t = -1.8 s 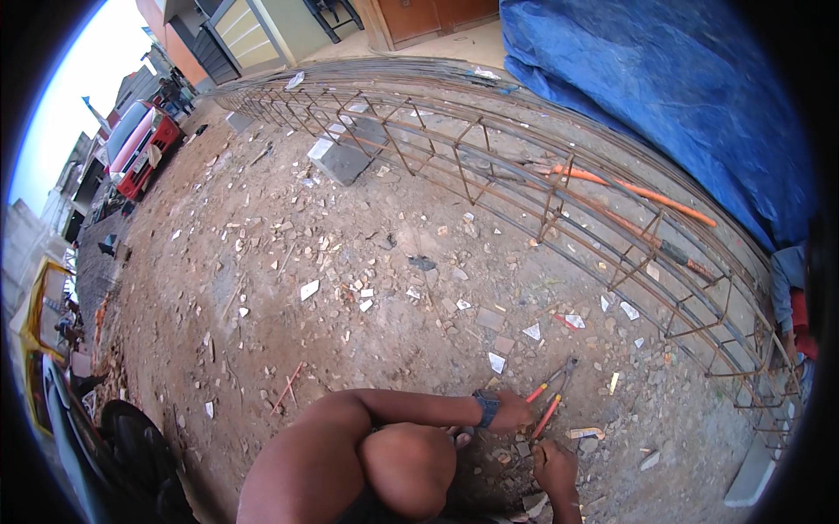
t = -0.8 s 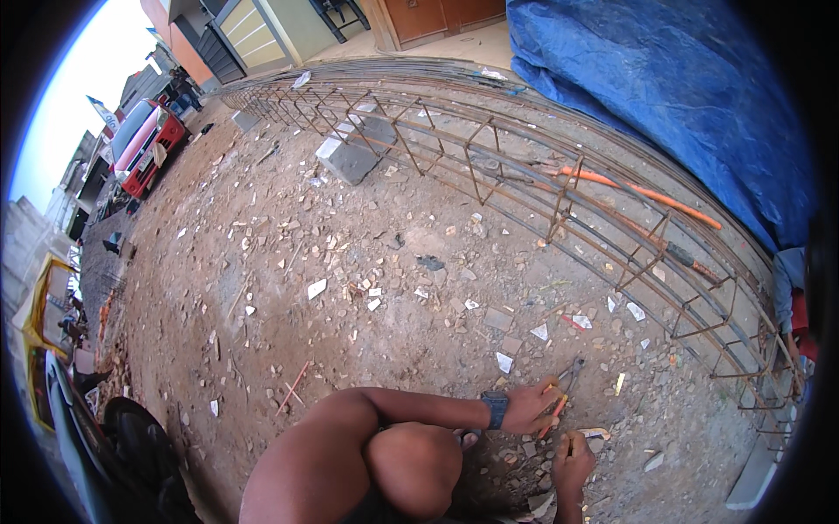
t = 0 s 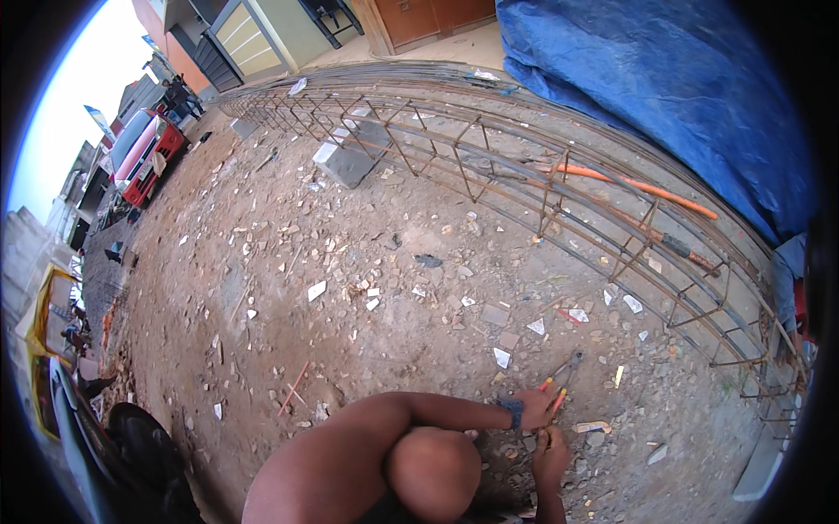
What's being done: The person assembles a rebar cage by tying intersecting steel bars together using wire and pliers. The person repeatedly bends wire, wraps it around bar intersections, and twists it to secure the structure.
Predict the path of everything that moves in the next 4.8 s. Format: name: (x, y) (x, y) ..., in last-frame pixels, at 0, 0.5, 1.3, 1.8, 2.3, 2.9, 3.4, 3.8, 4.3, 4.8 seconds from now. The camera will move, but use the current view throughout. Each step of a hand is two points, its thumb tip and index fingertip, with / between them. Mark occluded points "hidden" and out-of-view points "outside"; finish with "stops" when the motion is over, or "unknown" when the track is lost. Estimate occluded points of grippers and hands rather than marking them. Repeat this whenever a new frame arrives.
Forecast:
thin tie wire strand: (547, 428) (550, 436) (550, 416) (563, 411) (537, 408) (563, 379) (554, 390) (556, 376) (571, 368) (564, 368)
left hand: (553, 410)/(549, 391) (559, 408)/(557, 398) (540, 389)/(541, 380) (548, 388)/(547, 378) (534, 362)/(533, 350) (517, 334)/(514, 327) (512, 313)/(508, 305) (497, 293)/(493, 289) (514, 301)/(513, 294) (529, 338)/(527, 332)
right hand: (545, 433)/(546, 434) (559, 443)/(555, 446) (566, 441)/(556, 445) (573, 444)/(569, 447) (535, 470)/(536, 472) (608, 437)/(604, 447) (602, 462)/(604, 471) (618, 457)/(619, 458) (610, 450)/(622, 433) (587, 407)/(589, 406)

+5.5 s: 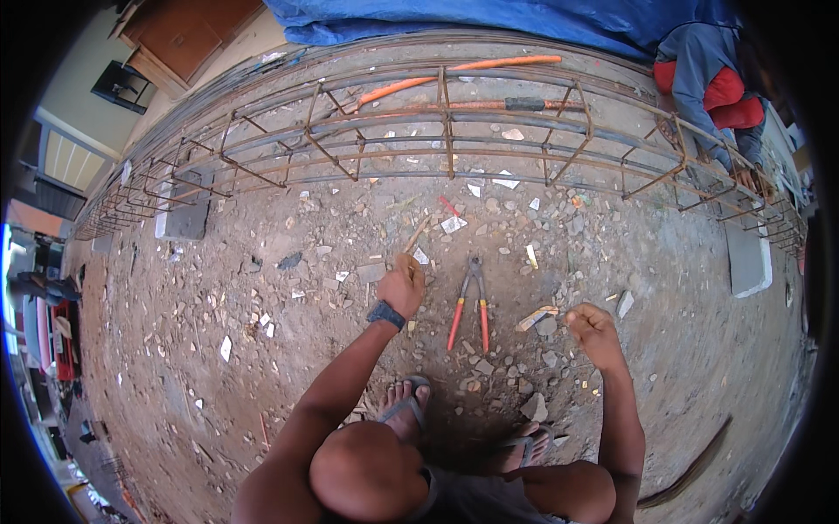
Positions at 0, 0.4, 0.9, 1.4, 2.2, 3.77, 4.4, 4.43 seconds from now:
thin tie wire strand: (496, 291) (483, 293) (466, 303) (437, 320) (353, 282) (512, 275) (610, 250) (617, 247)
left hand: (417, 270)/(413, 264) (397, 270)/(392, 268) (383, 259)/(375, 262) (351, 262)/(354, 273) (261, 308)/(266, 312) (360, 200)/(363, 205) (367, 107)/(370, 108) (363, 80)/(366, 81)
right hand: (564, 328)/(563, 330) (568, 330)/(565, 335) (557, 350)/(558, 351) (537, 377)/(537, 376) (503, 256)/(510, 256) (614, 335)/(616, 340) (665, 296)/(664, 296) (668, 304)/(666, 303)

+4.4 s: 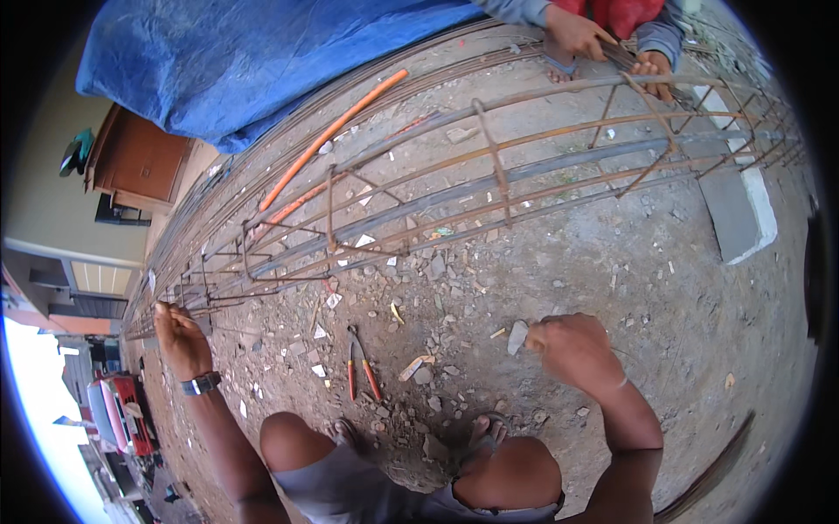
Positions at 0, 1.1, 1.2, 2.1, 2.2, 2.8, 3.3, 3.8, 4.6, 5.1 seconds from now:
thin tie wire strand: (357, 333) (490, 308) (541, 278) (624, 175) (622, 172) (633, 175) (639, 169) (640, 180) (632, 180) (631, 187)
left hand: (162, 305)/(166, 299) (491, 281)/(486, 272) (518, 278)/(510, 254) (632, 166)/(623, 155) (631, 166)/(623, 153) (627, 179)/(633, 149) (633, 165)/(631, 138) (642, 166)/(624, 162) (641, 173)/(627, 167) (642, 173)/(630, 156)
right hand: (543, 343)/(542, 342) (509, 323)/(506, 306) (557, 293)/(552, 279) (628, 184)/(629, 183) (627, 184)/(627, 184) (625, 176)/(628, 181) (645, 182)/(639, 174) (652, 191)/(637, 184) (631, 158)/(626, 152) (639, 165)/(638, 172)

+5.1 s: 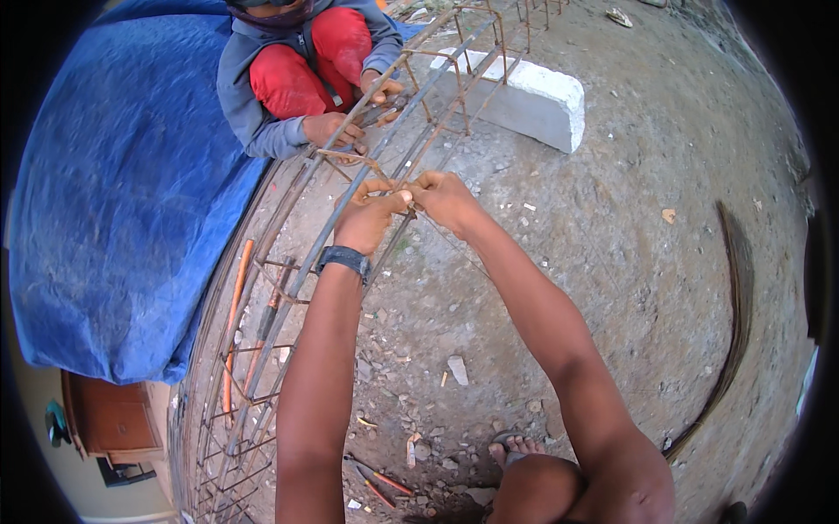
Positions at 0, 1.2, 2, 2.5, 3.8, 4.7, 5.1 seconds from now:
pliers with orange and yellow handles: (370, 477) (370, 477) (370, 477) (378, 476) (491, 217) (456, 253) (473, 221)
thin tie wire strand: (417, 207) (413, 199) (459, 243) hidden (432, 234) (415, 208) (609, 296)
left hand: (409, 193)/(396, 188) (398, 196)/(403, 188) (406, 192)/(400, 181) (376, 462)/(355, 477) (399, 211)/(384, 191) (399, 194)/(400, 187) (400, 194)/(402, 190)
right hand: (409, 186)/(416, 190) (420, 209)/(418, 199) (422, 171)/(420, 182) (437, 200)/(426, 212) (500, 228)/(505, 217) (466, 242)/(469, 277) (494, 245)/(501, 209)

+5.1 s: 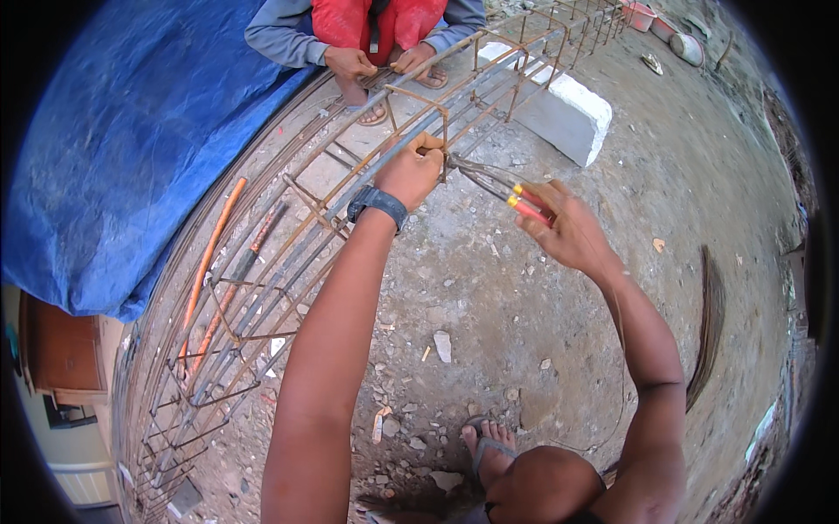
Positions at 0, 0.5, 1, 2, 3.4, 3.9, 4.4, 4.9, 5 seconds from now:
pliers with orange and yellow handles: (514, 194) (492, 217) (507, 203) (510, 197) (467, 242) (495, 273) stops
thin tie wire strand: (613, 291) (589, 299) (592, 268) (566, 219) (479, 212) (520, 198) (498, 228) (435, 263) (477, 250)
left hand: (438, 155)/(436, 153) (439, 154)/(440, 153) (441, 154)/(441, 152) (405, 318)/(395, 298) (453, 395)/(452, 387) (437, 398)/(432, 388) (445, 368)/(445, 358) (451, 302)/(455, 295) (435, 297)/(442, 292)
right hand: (520, 223)/(530, 194) (515, 210)/(492, 258) (511, 224)/(526, 205) (522, 218)/(529, 199) (486, 266)/(479, 266) (501, 202)/(502, 196) (498, 228)/(497, 224) (459, 255)/(460, 254) (504, 199)/(498, 209)

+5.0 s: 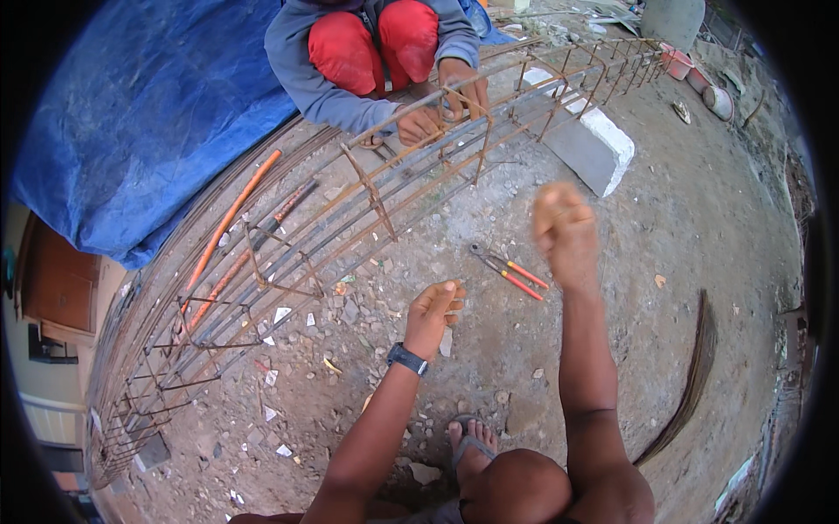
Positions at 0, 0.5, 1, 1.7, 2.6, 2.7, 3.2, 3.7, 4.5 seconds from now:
thin tie wire strand: (501, 249) (523, 252) (473, 315) (566, 319) (409, 241) (394, 236) (390, 241) (395, 234) (392, 228)
left hand: (453, 287)/(459, 285) (455, 295)/(463, 293) (508, 406)/(510, 407) (492, 423)/(498, 429) (380, 292)/(360, 267) (371, 236)/(353, 221) (383, 228)/(379, 221) (393, 242)/(390, 230) (389, 220)/(381, 220)
right hand: (533, 205)/(526, 214) (570, 200)/(564, 212) (474, 249)/(470, 256) (612, 212)/(601, 217) (414, 239)/(407, 250) (402, 229)/(396, 242) (397, 236)/(400, 237) (393, 232)/(399, 229) (398, 230)/(396, 231)

